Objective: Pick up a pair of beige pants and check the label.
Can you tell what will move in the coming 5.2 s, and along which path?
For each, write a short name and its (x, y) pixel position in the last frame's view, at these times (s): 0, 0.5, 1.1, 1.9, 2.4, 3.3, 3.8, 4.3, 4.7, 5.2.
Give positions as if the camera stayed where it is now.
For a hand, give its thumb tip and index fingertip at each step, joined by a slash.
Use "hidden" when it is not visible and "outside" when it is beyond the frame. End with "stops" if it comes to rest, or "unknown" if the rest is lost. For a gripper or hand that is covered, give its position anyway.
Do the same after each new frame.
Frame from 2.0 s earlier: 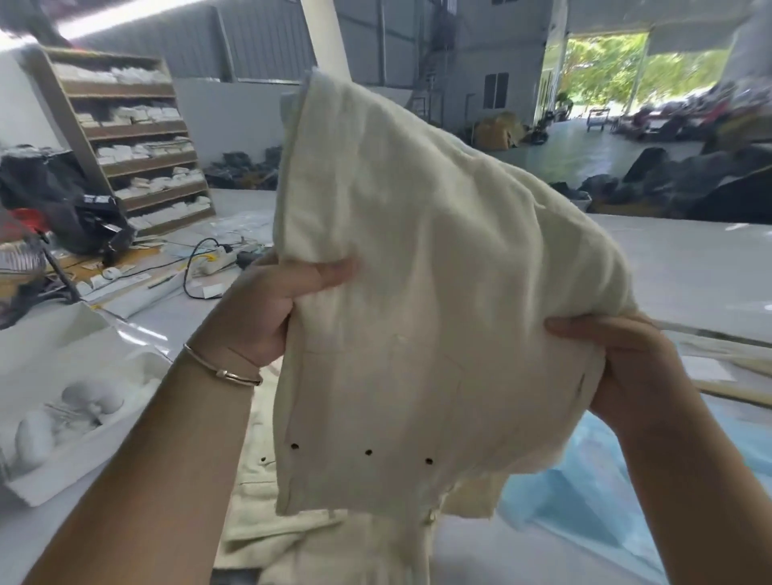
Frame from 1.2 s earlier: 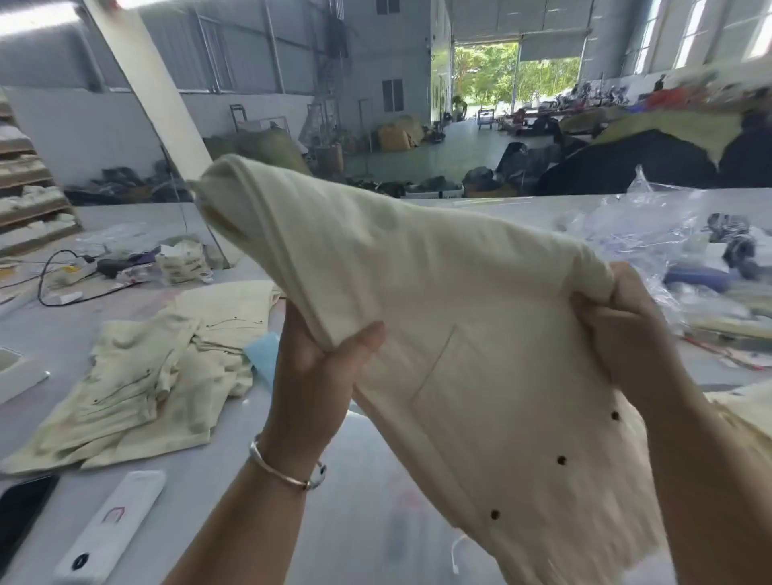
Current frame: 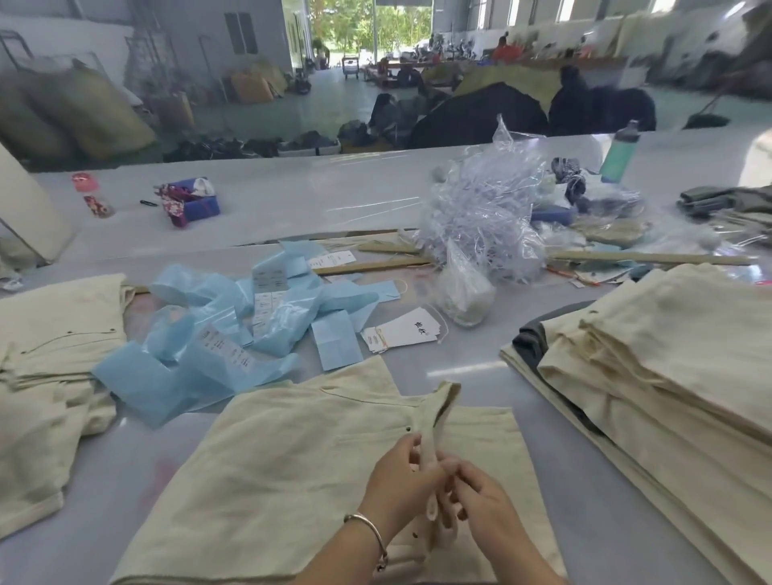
beige pants: (338, 482) (331, 486) (313, 486) (314, 498) (312, 503) (323, 494) stops
left hand: (452, 459)/(438, 450) (416, 438)/(428, 449) (422, 427)/(413, 433) (406, 472)/(404, 462) (397, 481)/(422, 472) (413, 521)/(420, 506) (402, 503)/(402, 513) (426, 500)/(422, 508) (436, 509)/(429, 506) (445, 514)/(427, 504)
right hand: (449, 477)/(429, 459) (451, 453)/(453, 460) (459, 459)/(462, 423) (484, 471)/(464, 411) (445, 409)/(426, 386) (428, 394)/(424, 398) (454, 516)/(463, 498) (412, 522)/(447, 541) (459, 534)/(451, 522) (494, 522)/(463, 522)

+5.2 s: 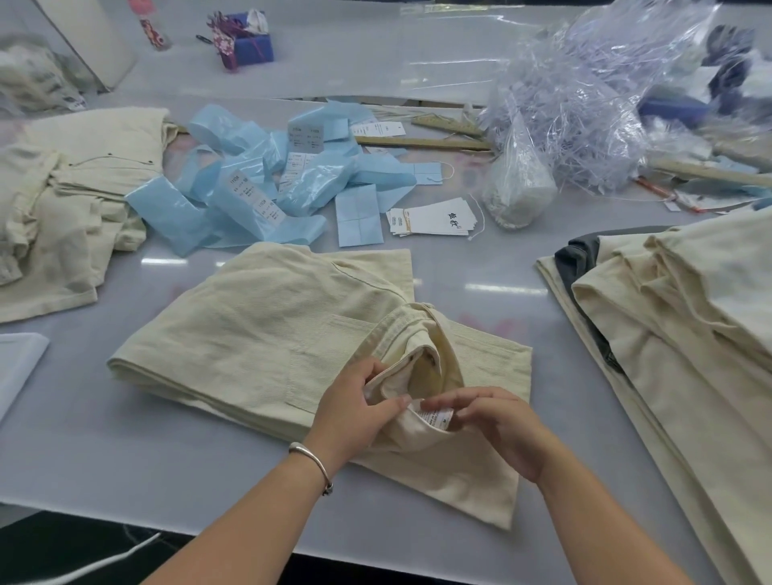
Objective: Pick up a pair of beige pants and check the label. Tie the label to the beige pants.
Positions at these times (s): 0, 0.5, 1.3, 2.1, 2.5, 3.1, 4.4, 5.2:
beige pants: (332, 362) (329, 363) (265, 307) stops
small white size sticker: hidden hidden hidden hidden (220, 165) (183, 165) (174, 195) (148, 209)
blue sticker backing strip: (229, 209) (229, 209) (229, 209) (179, 189) (157, 175) (176, 186) (197, 195) (233, 211)
left hand: (409, 395)/(395, 381) (409, 397)/(394, 382) (188, 304)/(191, 303) (162, 259)/(149, 270) (143, 194)/(136, 210) (156, 165)/(151, 147) (132, 172)/(130, 171) (108, 189)/(105, 186)
right hand: (457, 415)/(426, 406) (454, 418)/(432, 404) (226, 253)/(230, 243) (175, 206)/(166, 197) (225, 170)/(241, 144) (174, 172)/(172, 158) (166, 171)/(164, 173) (147, 205)/(151, 200)

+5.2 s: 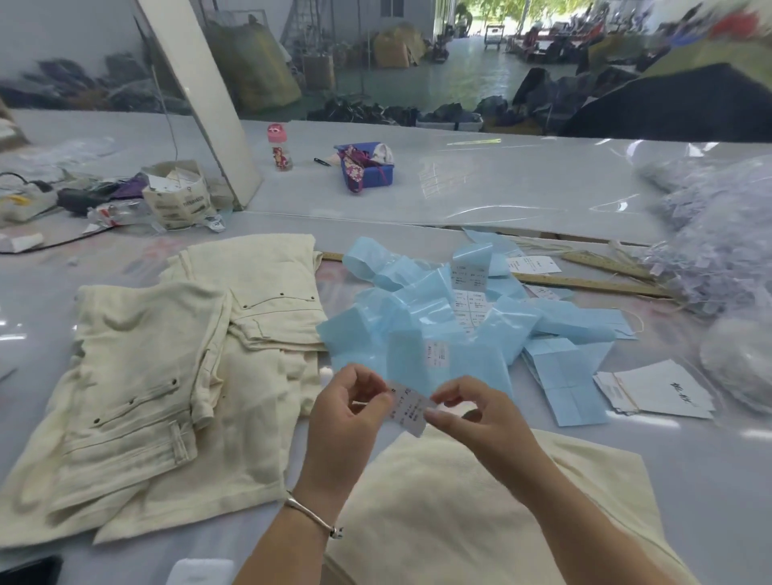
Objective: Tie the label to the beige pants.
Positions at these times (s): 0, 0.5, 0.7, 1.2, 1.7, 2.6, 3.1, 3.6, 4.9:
small white size sticker: (410, 409) (694, 479) (705, 474) (686, 354) hidden hidden hidden hidden outside
white hang tag: (657, 388) (657, 388) (657, 388) (657, 388) (694, 378) (685, 380) (700, 360) outside outside
left hand: (389, 397)/(386, 393) (724, 491)/(710, 486) (715, 486)/(717, 484) (694, 420)/(719, 362) (734, 398)/(695, 325) (711, 384)/(677, 324) (712, 348)/(647, 300) outside/(688, 362) outside
right hand: (424, 414)/(427, 406) (735, 508)/(743, 516) (758, 498)/(756, 505) (661, 390)/(699, 373) (718, 381)/(726, 366) (702, 377)/(700, 373) (697, 393)/(725, 350) outside outside

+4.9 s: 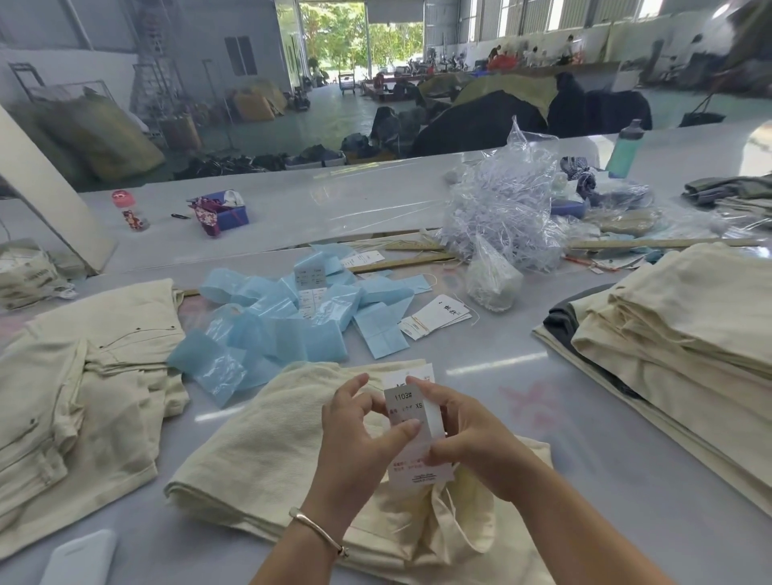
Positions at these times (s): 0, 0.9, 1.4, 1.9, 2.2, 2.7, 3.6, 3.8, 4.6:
small white size sticker: (407, 410) (390, 408) (390, 388) (402, 398) (435, 393) (427, 364) (423, 364) (422, 368) (447, 407)
white hang tag: (417, 428) (384, 419) (381, 400) (395, 403) (434, 385) (435, 346) (432, 339) (428, 340) (449, 384)
white tag string: hidden hidden hidden hidden hidden (479, 313) (509, 380) (511, 385) (431, 353)
left hand: (422, 423)/(399, 418) (407, 429)/(373, 376) (395, 408)/(370, 369) (403, 421)/(398, 401) (436, 389)/(438, 386) (431, 352)/(428, 349) (430, 356)/(419, 348) (430, 345)/(419, 344) (424, 359)/(437, 354)
right hand: (428, 463)/(404, 382) (399, 455)/(385, 372) (379, 402)/(382, 354) (397, 368)/(399, 360) (425, 360)/(422, 361) (492, 316)/(487, 313) (484, 327)/(493, 331) (487, 327)/(491, 334) (436, 353)/(433, 356)

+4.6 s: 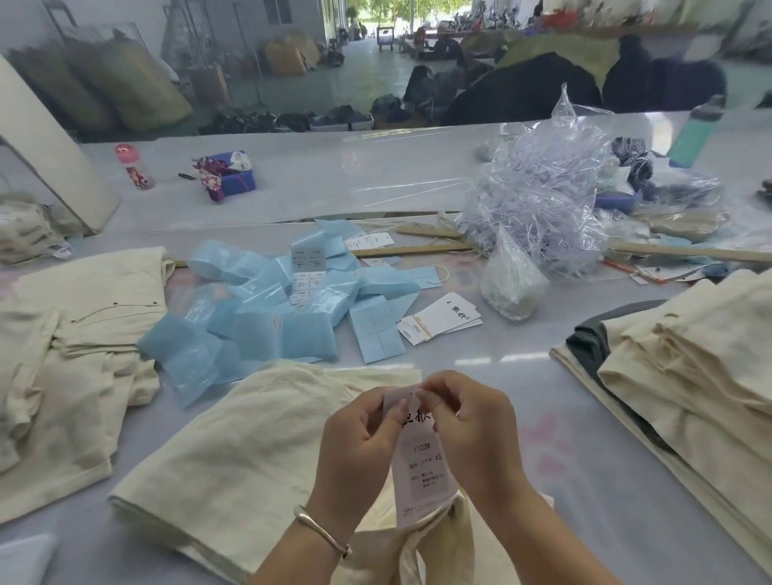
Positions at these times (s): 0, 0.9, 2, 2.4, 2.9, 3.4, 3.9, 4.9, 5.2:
beige pants: (296, 470) (296, 470) (296, 470) (341, 494) (347, 506) (351, 506) (353, 513) (363, 531) (363, 531)
small white size sticker: (426, 468) hidden hidden (496, 439) (492, 464) (487, 491) (489, 492) hidden hidden
white hang tag: (423, 458) (435, 514) (534, 398) (495, 440) (493, 469) (491, 500) (491, 501) (485, 505) (490, 484)
white tag string: (416, 391) (404, 467) (464, 418) (457, 528) outside outside outside outside (442, 561)
left hand: (404, 401)/(422, 396) (388, 440)/(392, 454) outside/(490, 579) outside/(448, 580) outside outside outside outside (436, 566)/(440, 576)
right hand: (422, 391)/(417, 396) (446, 451)/(444, 413) (438, 437)/(438, 438) (452, 557)/(454, 558) outside outside outside (493, 519)/(475, 507) (477, 550)/(477, 538)

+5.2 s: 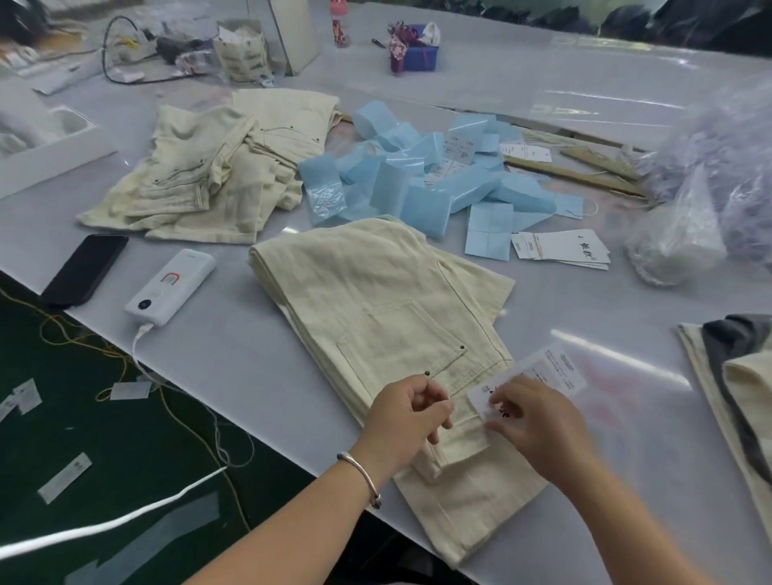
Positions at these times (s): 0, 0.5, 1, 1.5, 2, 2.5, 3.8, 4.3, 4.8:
beige pants: (404, 350) (404, 350) (404, 350) (404, 350) (404, 350) (404, 350) (433, 251) hidden outside
small white size sticker: hidden hidden hidden hidden hidden (492, 459) (558, 556) outside hidden
white hang tag: (531, 382) (529, 392) (493, 417) (494, 424) (493, 431) (485, 460) (562, 556) outside hidden
white tag string: (456, 406) (474, 401) (466, 396) (466, 400) (461, 403) (456, 408) hidden hidden hidden
left hand: (449, 400)/(449, 406) (469, 395)/(473, 410) (461, 388)/(465, 405) (463, 397)/(461, 414) (463, 398)/(458, 415) (468, 404)/(454, 406) (344, 148)/(367, 149) unknown
right hand: (490, 422)/(495, 413) (485, 396)/(489, 405) (473, 398)/(469, 390) (469, 404)/(470, 387) (461, 408)/(466, 389) (462, 408)/(471, 393) (573, 345)/(623, 350) unknown

